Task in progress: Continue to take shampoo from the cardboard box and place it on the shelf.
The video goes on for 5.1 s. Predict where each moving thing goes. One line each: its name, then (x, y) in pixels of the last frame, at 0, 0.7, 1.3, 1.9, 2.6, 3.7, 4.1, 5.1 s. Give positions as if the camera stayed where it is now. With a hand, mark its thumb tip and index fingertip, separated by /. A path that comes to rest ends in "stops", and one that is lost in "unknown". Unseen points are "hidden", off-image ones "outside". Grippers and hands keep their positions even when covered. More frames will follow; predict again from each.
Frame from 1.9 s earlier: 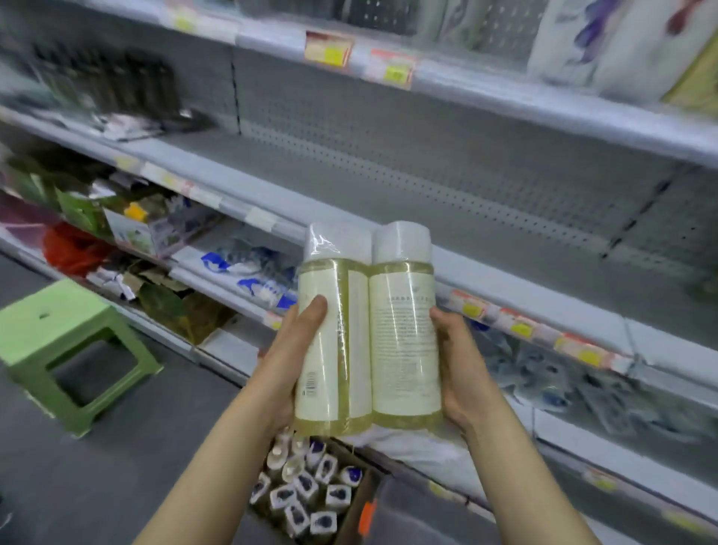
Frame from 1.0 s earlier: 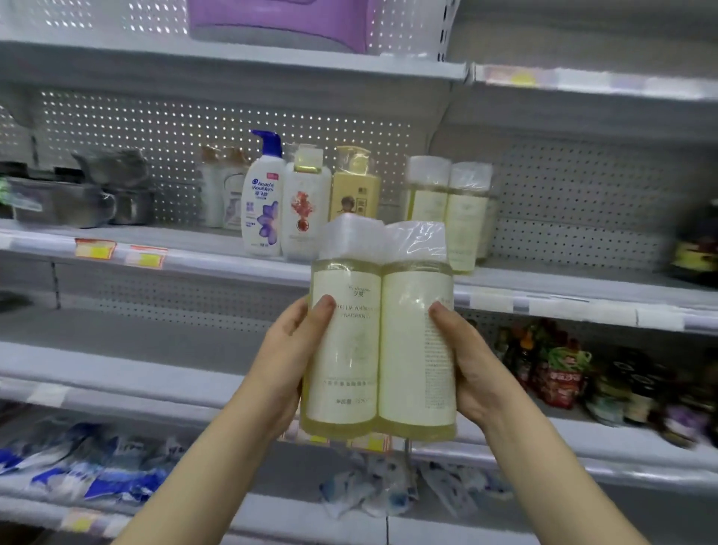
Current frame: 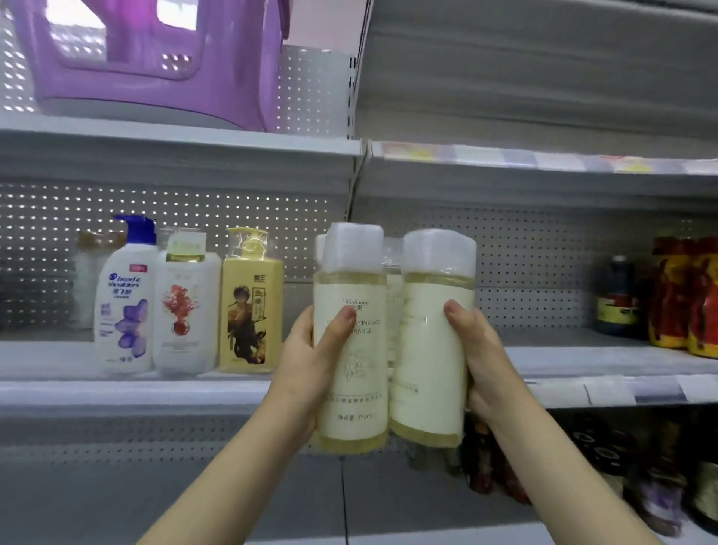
pale yellow shampoo bottle with white cap: (352, 339) (412, 305) (409, 305) (406, 306) (417, 305) (440, 303) (433, 302) (438, 297)
pale yellow shampoo bottle with white cap: (433, 339) (449, 298) (448, 299) (428, 294) (441, 287) (441, 287) hidden hidden
left hand: (356, 306)/(353, 306) (412, 292)/(399, 288) (406, 290)/(402, 289) (406, 287)/(399, 294) (418, 291)/(405, 286) (402, 307)/(391, 247) (405, 303)/(389, 248) (356, 312)/(345, 264)
right hand: (438, 309)/(422, 299) (448, 283)/(444, 276) (433, 323)/(439, 291) (412, 319)/(418, 292) (435, 287)/(427, 285) (437, 313)/(434, 300) (428, 325)/(429, 300) (401, 303)/(405, 277)

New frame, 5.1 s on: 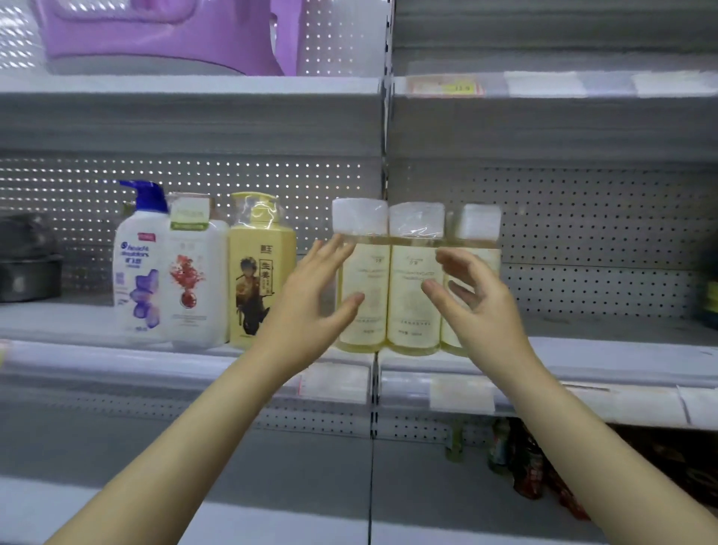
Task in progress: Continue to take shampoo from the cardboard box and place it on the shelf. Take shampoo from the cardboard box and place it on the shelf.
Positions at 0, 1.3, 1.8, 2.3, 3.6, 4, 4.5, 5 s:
left hand: (366, 291)/(355, 232) outside unknown
right hand: (423, 283)/(431, 249) outside outside outside outside outside outside outside

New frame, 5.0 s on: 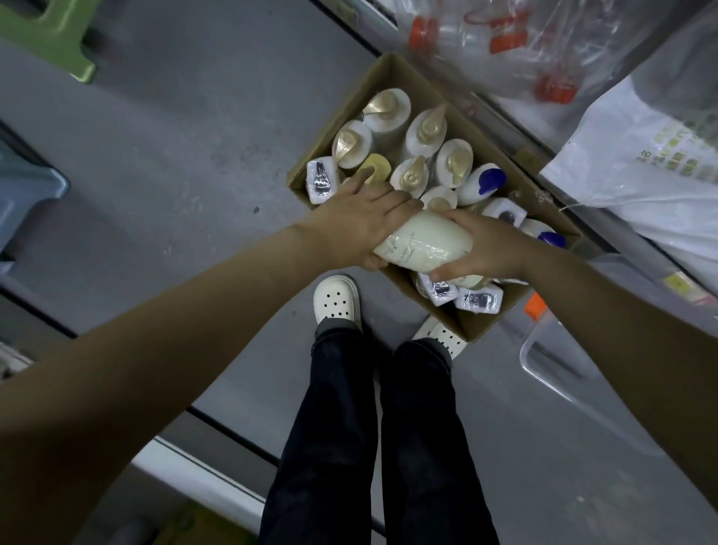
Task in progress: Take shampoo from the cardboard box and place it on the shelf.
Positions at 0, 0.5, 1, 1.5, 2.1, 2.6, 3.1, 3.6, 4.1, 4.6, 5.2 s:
pale yellow shampoo bottle with white cap: (424, 242) (461, 209) (443, 194) (438, 188) hidden hidden hidden hidden hidden hidden hidden
left hand: (373, 267)/(406, 202) (326, 210)/(303, 163) (319, 201)/(314, 153) (316, 209)/(299, 162) unknown
right hand: (428, 278)/(432, 214) (445, 246)/(460, 227) (421, 225)/(437, 217) (419, 226)/(428, 212) unknown

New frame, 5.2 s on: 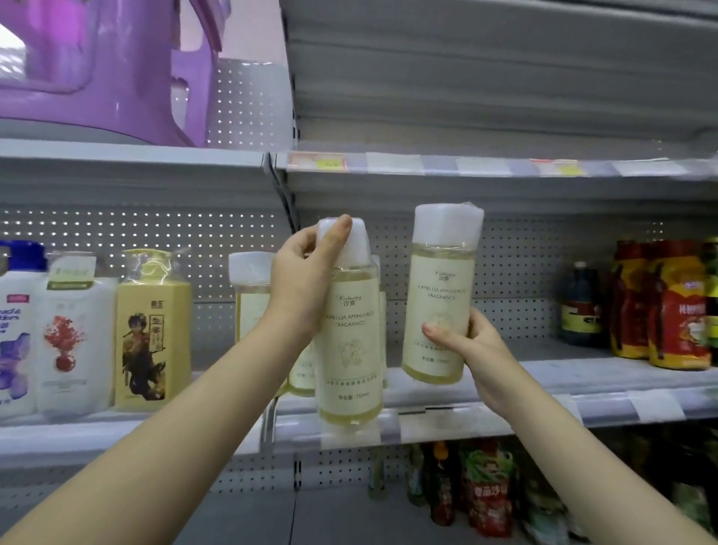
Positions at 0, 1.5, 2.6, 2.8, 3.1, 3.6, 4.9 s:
pale yellow shampoo bottle with white cap: (441, 294) (397, 309) (391, 303) stops
pale yellow shampoo bottle with white cap: (349, 324) (362, 311) (368, 309) (368, 310) (371, 314) (425, 302) (417, 316)
left hand: (348, 216)/(349, 238) (361, 239)/(356, 257) (362, 242)/(359, 255) (363, 240)/(358, 254) (360, 239)/(360, 254) (416, 212)/(401, 246) (379, 269)/(368, 253)
right hand: (425, 329)/(434, 303) (385, 327)/(395, 302) (381, 322)/(394, 295) (374, 319)/(381, 315) (394, 293)/(401, 287) (411, 317)/(403, 277) (416, 344)/(415, 313)

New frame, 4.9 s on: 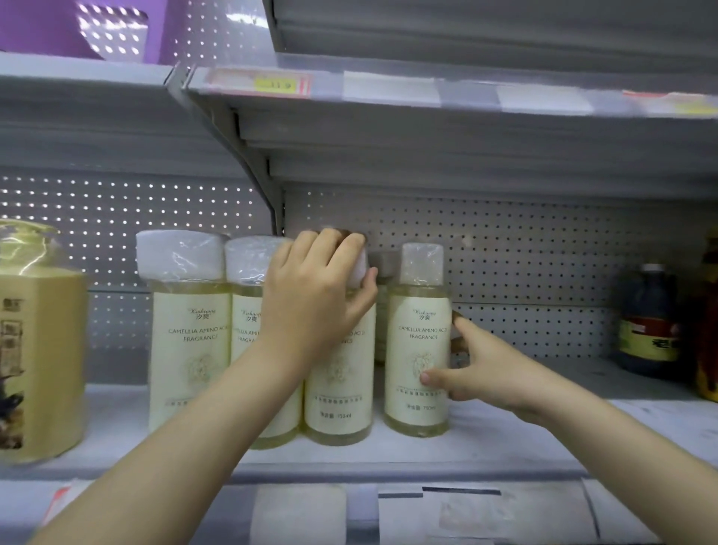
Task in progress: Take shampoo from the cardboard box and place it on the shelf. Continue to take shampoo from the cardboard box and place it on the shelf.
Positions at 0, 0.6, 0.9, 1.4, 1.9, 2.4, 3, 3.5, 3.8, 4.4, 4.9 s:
pale yellow shampoo bottle with white cap: (418, 340) (404, 326) (398, 319) (394, 316) (390, 338) (390, 338) (390, 338) hidden hidden hidden hidden
left hand: (364, 264)/(351, 239) (362, 259)/(349, 238) (364, 261)/(350, 238) (362, 260)/(350, 239) (363, 267)/(349, 243) (172, 351)/(169, 255) unknown
right hand: (417, 377)/(419, 329) (404, 354)/(411, 316) (393, 344)/(407, 307) (390, 339)/(401, 304) (387, 337)/(408, 306) (326, 311)/(309, 286) outside unknown

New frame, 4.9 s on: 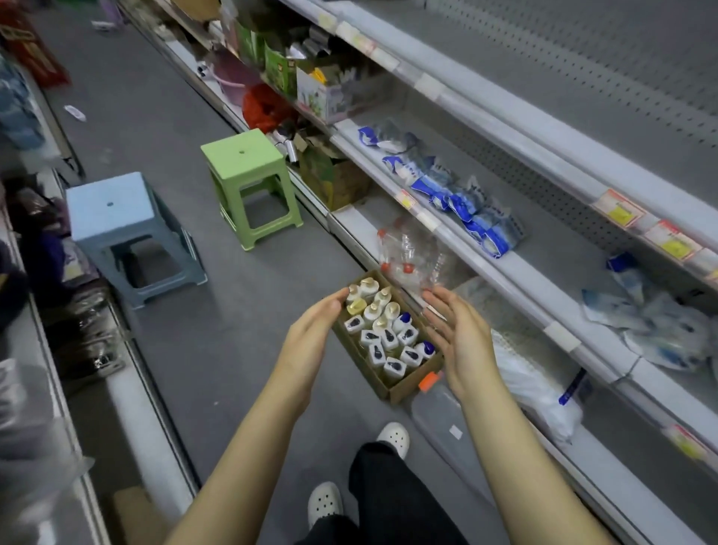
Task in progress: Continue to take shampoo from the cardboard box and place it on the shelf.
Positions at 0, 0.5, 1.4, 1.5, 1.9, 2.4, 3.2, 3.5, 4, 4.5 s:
pale yellow shampoo bottle with white cap: (355, 324) (355, 324) (355, 324) (355, 324) (355, 324) (354, 321) (377, 213) (436, 130) outside outside
pale yellow shampoo bottle with white cap: (370, 338) (370, 338) (370, 338) (370, 338) (370, 338) (364, 334) (421, 224) (494, 159) outside outside
left hand: (339, 301)/(354, 289) (377, 251)/(382, 245) (362, 294)/(360, 295) (358, 300)/(354, 300) (356, 321)/(350, 313) (351, 326)/(346, 316) (381, 217)/(373, 202) (455, 103)/(450, 93) outside unknown
right hand: (446, 294)/(430, 286) (431, 259)/(424, 257) (392, 292)/(391, 289) (385, 300)/(384, 300) (368, 333)/(373, 324) (370, 338)/(370, 331) (420, 215)/(437, 199) (506, 124)/(535, 114) outside unknown

